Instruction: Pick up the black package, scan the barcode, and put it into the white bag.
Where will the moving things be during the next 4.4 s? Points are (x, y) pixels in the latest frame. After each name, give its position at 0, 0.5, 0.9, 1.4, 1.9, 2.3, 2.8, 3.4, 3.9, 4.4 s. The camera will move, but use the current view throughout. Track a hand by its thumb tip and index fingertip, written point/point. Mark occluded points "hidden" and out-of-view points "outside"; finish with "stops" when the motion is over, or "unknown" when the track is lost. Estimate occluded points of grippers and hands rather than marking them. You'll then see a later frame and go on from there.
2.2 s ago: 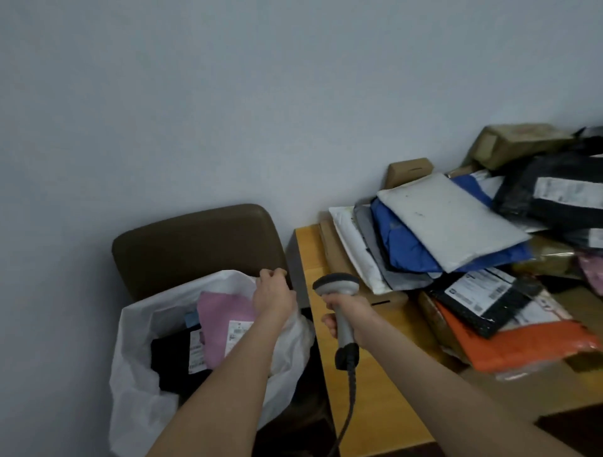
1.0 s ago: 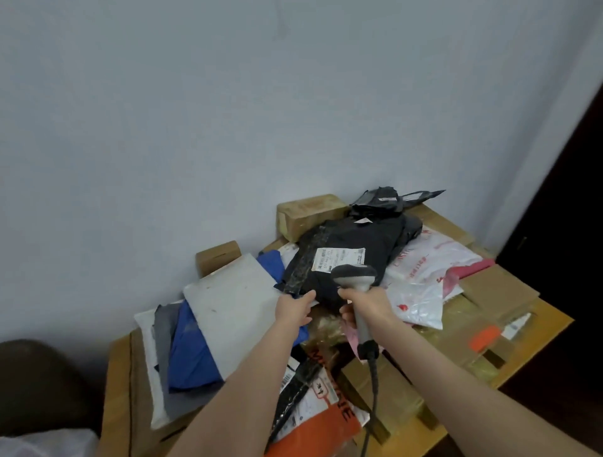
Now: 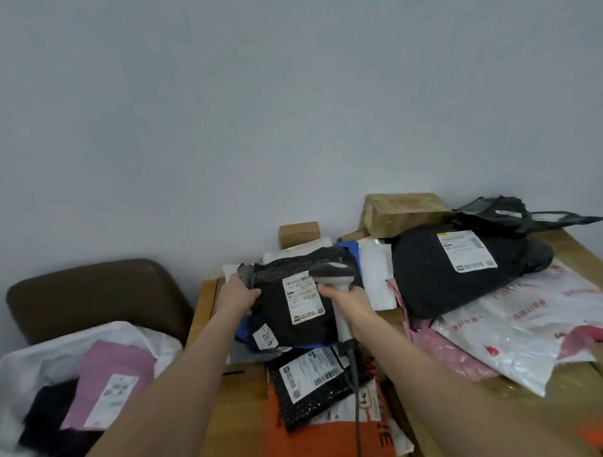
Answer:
handheld barcode scanner: (336, 290) (312, 303) (322, 307) (312, 361) (310, 371) (305, 364) (243, 318) (103, 347) (65, 370) (87, 376)
small squarish black package: (300, 299) (290, 301) (280, 309) (280, 317) (277, 319) (273, 317) (204, 305) (46, 381) (41, 408) (57, 414)
left hand: (259, 289)/(245, 283) (275, 304)/(267, 307) (259, 304)/(255, 299) (257, 317)/(250, 310) (253, 317)/(249, 311) (248, 316)/(245, 308) (179, 298)/(178, 294) (18, 375)/(20, 371) (22, 407)/(13, 404) (67, 434)/(75, 400)
right hand: (317, 287)/(326, 291) (292, 301)/(301, 304) (301, 304)/(303, 314) (293, 365)/(294, 376) (290, 379)/(291, 389) (284, 368)/(285, 379) (225, 323)/(223, 331) (83, 355)/(85, 360) (51, 377)/(50, 381) (76, 385)/(71, 388)

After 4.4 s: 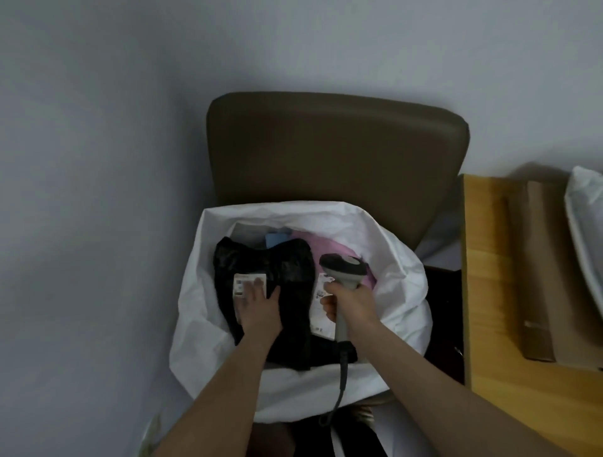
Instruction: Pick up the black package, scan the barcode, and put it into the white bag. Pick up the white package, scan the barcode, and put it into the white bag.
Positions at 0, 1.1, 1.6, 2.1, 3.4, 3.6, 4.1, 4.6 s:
handheld barcode scanner: (344, 284) outside outside outside outside outside outside outside
small squarish black package: (267, 297) (308, 312) stops
left hand: (280, 321)/(276, 282) outside outside outside outside outside outside outside
right hand: (326, 290)/(326, 295) outside outside outside outside outside outside outside

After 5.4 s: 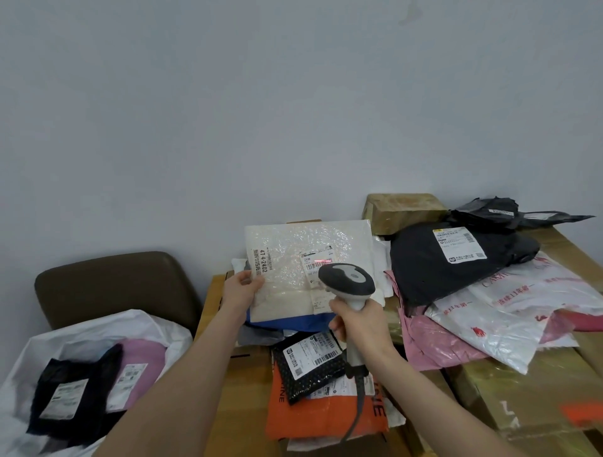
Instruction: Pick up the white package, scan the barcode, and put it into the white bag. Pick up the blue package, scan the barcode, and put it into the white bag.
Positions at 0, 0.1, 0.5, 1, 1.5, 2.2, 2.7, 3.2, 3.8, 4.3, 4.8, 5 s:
handheld barcode scanner: (351, 301) (346, 293) (271, 288) (114, 318) (107, 331) (123, 353) (125, 355) (226, 402) (369, 318) (381, 271) (386, 237) (374, 245)
off-white padded mailer: (309, 269) (301, 270) (221, 281) (62, 319) (51, 368) (102, 380) (100, 374) stops
blue plastic package: (297, 322) (297, 322) (297, 322) (297, 322) (297, 322) (297, 322) (297, 322) (297, 322) (297, 322) (305, 269) (333, 225) (316, 268)
left hand: (262, 276)/(257, 274) (256, 278)/(252, 276) (171, 297)/(173, 295) (12, 330)/(14, 331) (12, 373)/(5, 379) (100, 404)/(112, 374) (110, 357)/(118, 339) (203, 366)/(209, 335) (303, 335)/(307, 303) (291, 290)/(291, 286) (276, 196)/(279, 207) (276, 234)/(281, 238)
right hand: (333, 306)/(333, 315) (328, 298)/(327, 304) (253, 291)/(255, 296) (96, 323)/(98, 327) (95, 332)/(94, 340) (113, 356)/(112, 360) (113, 356)/(111, 363) (207, 393)/(213, 403) (348, 319)/(354, 324) (364, 272)/(366, 278) (363, 234)/(366, 242) (353, 242)/(357, 249)

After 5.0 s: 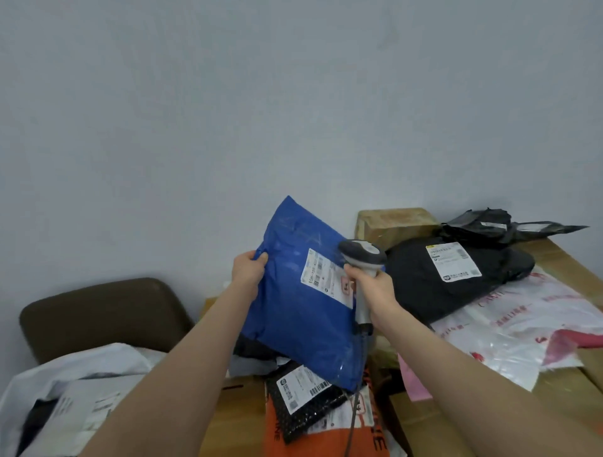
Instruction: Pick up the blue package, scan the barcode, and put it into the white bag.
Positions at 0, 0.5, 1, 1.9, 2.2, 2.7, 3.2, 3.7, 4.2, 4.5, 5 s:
handheld barcode scanner: (364, 269) (333, 294) (322, 304) (303, 298) (298, 304) (312, 339) (303, 346) (296, 348) (289, 330) (240, 335) (114, 357)
blue plastic package: (306, 292) (301, 326) (295, 320) (249, 314) (253, 299) (265, 329) (264, 329) (268, 326) (262, 319) (190, 307) (67, 360)
left hand: (264, 259)/(269, 263) (259, 307)/(252, 314) (275, 331)/(265, 335) (210, 306)/(207, 307) (206, 293)/(206, 292) (223, 317)/(222, 316) (221, 321)/(221, 319) (222, 319)/(223, 316) (213, 307)/(216, 306) (128, 311)/(133, 311) outside
right hand: (341, 266)/(347, 272) (313, 293)/(321, 296) (303, 303)/(312, 305) (287, 298)/(290, 306) (279, 304)/(283, 312) (294, 344)/(296, 352) (285, 351)/(287, 360) (277, 354)/(278, 361) (270, 328)/(271, 337) (219, 332)/(223, 340) (94, 358)/(97, 364)

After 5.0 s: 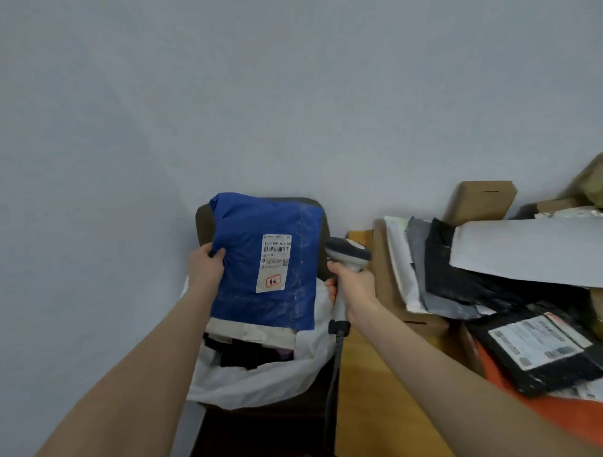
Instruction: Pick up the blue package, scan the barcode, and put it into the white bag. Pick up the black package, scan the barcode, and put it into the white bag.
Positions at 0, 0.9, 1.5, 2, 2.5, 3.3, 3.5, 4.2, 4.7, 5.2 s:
handheld barcode scanner: (346, 268) (281, 292) (324, 294) (574, 401) outside outside outside outside outside outside
blue plastic package: (266, 261) (256, 324) (255, 304) stops
rounded black package: outside outside outside outside outside outside outside outside (598, 256) outside
left hand: (220, 250)/(226, 254) (221, 310)/(210, 306) (290, 281)/(294, 266) (466, 334)/(465, 302) outside outside outside (601, 256)/(567, 263) (551, 234)/(522, 229) (550, 238)/(516, 230)
right hand: (327, 265)/(329, 271) (271, 292)/(271, 297) (308, 286)/(309, 297) (536, 375)/(541, 399) outside outside outside outside outside outside

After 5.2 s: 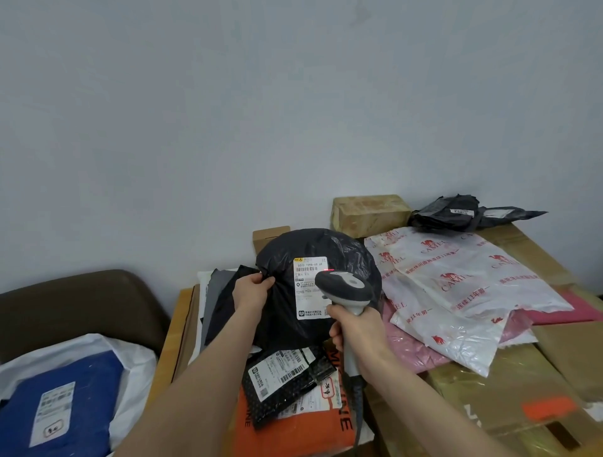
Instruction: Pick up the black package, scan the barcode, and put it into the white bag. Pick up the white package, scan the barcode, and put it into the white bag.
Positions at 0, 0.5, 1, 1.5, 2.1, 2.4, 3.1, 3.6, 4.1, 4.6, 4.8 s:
handheld barcode scanner: (348, 305) (344, 306) (333, 304) (322, 302) (166, 366) (81, 356) (94, 362) (107, 381) (267, 445) (410, 338) (421, 302)
rounded black package: (311, 285) (309, 285) (308, 283) (276, 282) (115, 348) (29, 377) (53, 407) (40, 416) (40, 416) hidden hidden
left hand: (271, 277)/(258, 273) (270, 277)/(257, 273) (271, 273)/(264, 269) (244, 268)/(238, 265) (70, 337)/(65, 331) outside (31, 410)/(8, 393) (88, 372)/(98, 351) (224, 393)/(234, 358) (344, 319)/(345, 294) (362, 307)/(356, 279)
right hand: (329, 309)/(330, 324) (325, 313)/(328, 326) (316, 311)/(317, 326) (302, 295)/(300, 303) (143, 364)/(149, 368) (65, 357)/(63, 364) (79, 363)/(81, 370) (93, 374)/(90, 388) (246, 428)/(249, 449) (384, 326)/(392, 338) (399, 296)/(403, 307)

